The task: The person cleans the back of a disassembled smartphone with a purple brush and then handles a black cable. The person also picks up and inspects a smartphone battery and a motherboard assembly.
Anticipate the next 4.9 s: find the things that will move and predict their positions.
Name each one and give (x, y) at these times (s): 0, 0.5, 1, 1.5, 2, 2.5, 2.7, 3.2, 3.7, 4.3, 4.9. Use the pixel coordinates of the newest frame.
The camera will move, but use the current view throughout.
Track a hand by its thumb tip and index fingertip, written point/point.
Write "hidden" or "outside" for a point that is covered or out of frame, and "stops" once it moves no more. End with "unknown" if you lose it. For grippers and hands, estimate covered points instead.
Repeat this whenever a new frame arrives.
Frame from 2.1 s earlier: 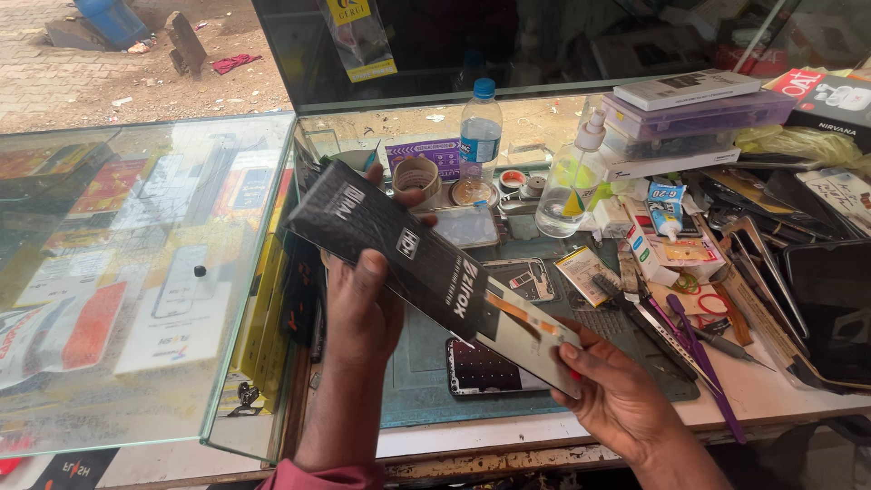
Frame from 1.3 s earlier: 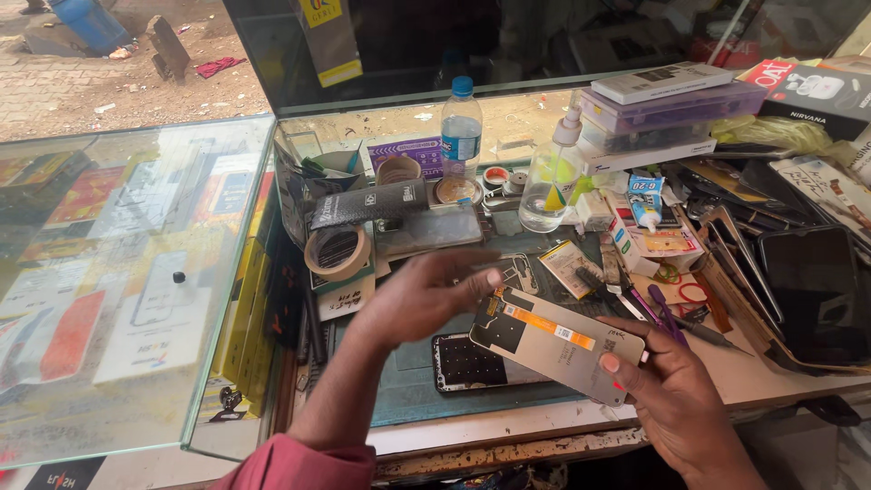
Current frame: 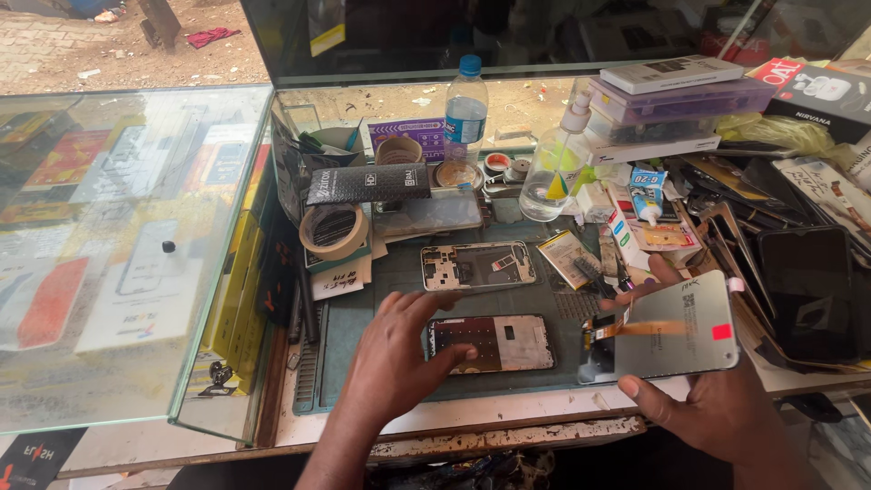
replacement phone screen: (660, 331) (596, 312) (552, 323) (519, 330) (493, 330) (490, 330) (490, 329) (493, 330) (474, 331) (466, 334) (450, 328)
phone chassis with motherboard: (490, 344) (492, 346) (480, 340) (448, 335) (437, 332) hidden hidden hidden (465, 349) (454, 347) (444, 340)
left hand: (476, 359)/(456, 293) (445, 397)/(434, 315) (459, 381)/(437, 305) (457, 374)/(443, 298) (460, 382)/(443, 299) (460, 382)/(442, 295) (458, 382)/(443, 294) (456, 381)/(445, 291) (460, 360)/(445, 272) (434, 328)/(434, 281) (403, 306)/(422, 279)
right hand: (624, 380)/(654, 282) (601, 382)/(609, 282) (560, 367)/(553, 258) (533, 370)/(505, 277) (510, 376)/(481, 305) (507, 379)/(485, 309) (510, 379)/(486, 314) (511, 380)/(488, 313) (499, 385)/(482, 316) (501, 414)/(474, 325) (520, 374)/(498, 340)

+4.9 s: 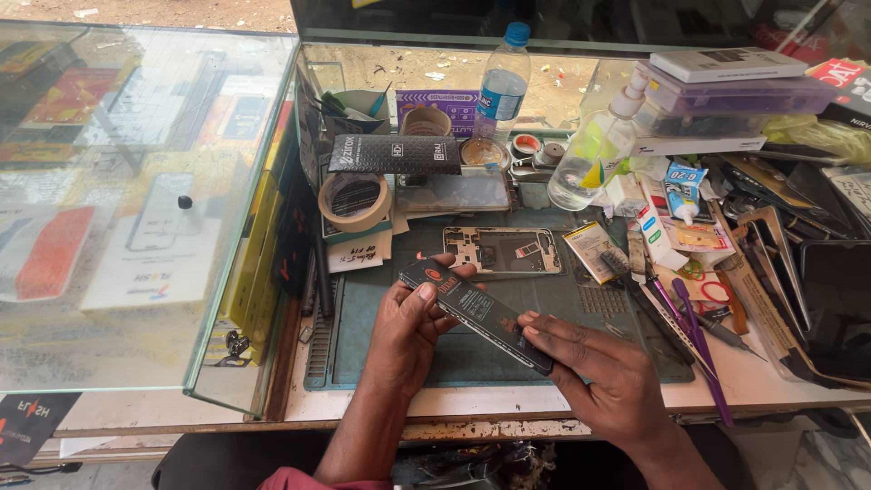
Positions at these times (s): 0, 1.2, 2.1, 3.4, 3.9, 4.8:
replacement phone screen: (478, 312) (523, 344) hidden (537, 333) (542, 327) hidden
phone chassis with motherboard: (475, 324) (523, 359) (520, 329) (535, 337) (540, 331) (498, 323)
left hand: (432, 285)/(447, 259) (479, 363)/(467, 322) (456, 289)/(457, 301) (459, 308)/(466, 290) (458, 305)/(461, 295) (402, 285)/(480, 249)
right hand: (547, 364)/(529, 327) (584, 374)/(566, 341) (584, 346)/(561, 321) (597, 338)/(559, 320) (608, 330)/(574, 332) (554, 361)/(542, 335)

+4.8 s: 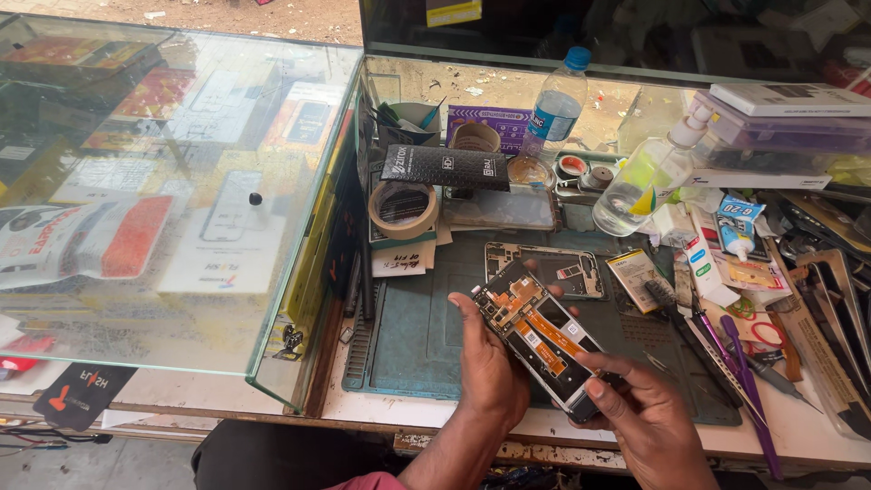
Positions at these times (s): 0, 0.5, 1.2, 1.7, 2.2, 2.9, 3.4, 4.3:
phone chassis with motherboard: (543, 340) (534, 340) (522, 330) stops
left hand: (454, 293)/(533, 265) (450, 303)/(521, 274) (456, 312)/(524, 281) (460, 313)/(525, 282) (462, 313)/(527, 281) stops
right hand: (595, 385)/(584, 358) (588, 377)/(600, 328) (525, 361)/(526, 331) (527, 364)/(524, 335) (526, 361)/(526, 332) (530, 368)/(527, 340) (531, 367)/(526, 338) (525, 366)/(520, 336)

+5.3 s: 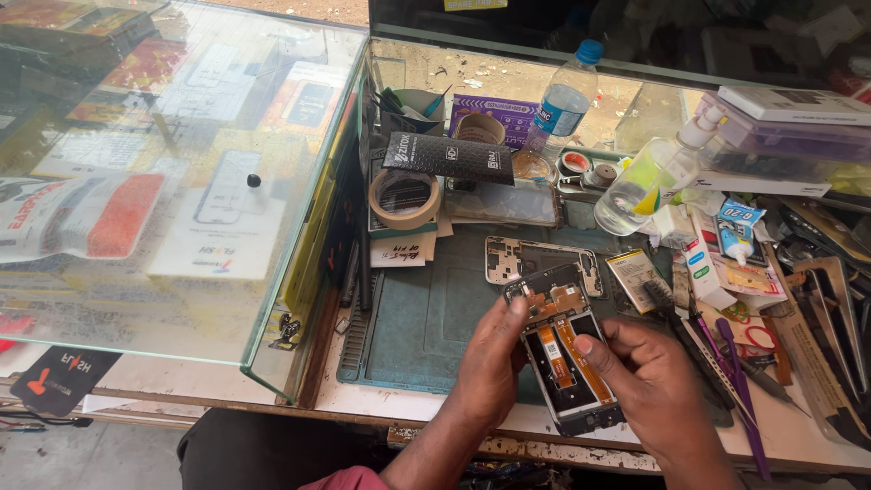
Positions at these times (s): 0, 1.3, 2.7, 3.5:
phone chassis with motherboard: (565, 348) (595, 331) (557, 353) (556, 360)
left hand: (518, 298)/(554, 297) (584, 376)/(570, 323) (538, 330)/(557, 326) (533, 331)/(548, 343)
right hand: (582, 342)/(565, 342) (615, 333)/(604, 321) (574, 353)/(564, 332) (570, 361)/(561, 347)

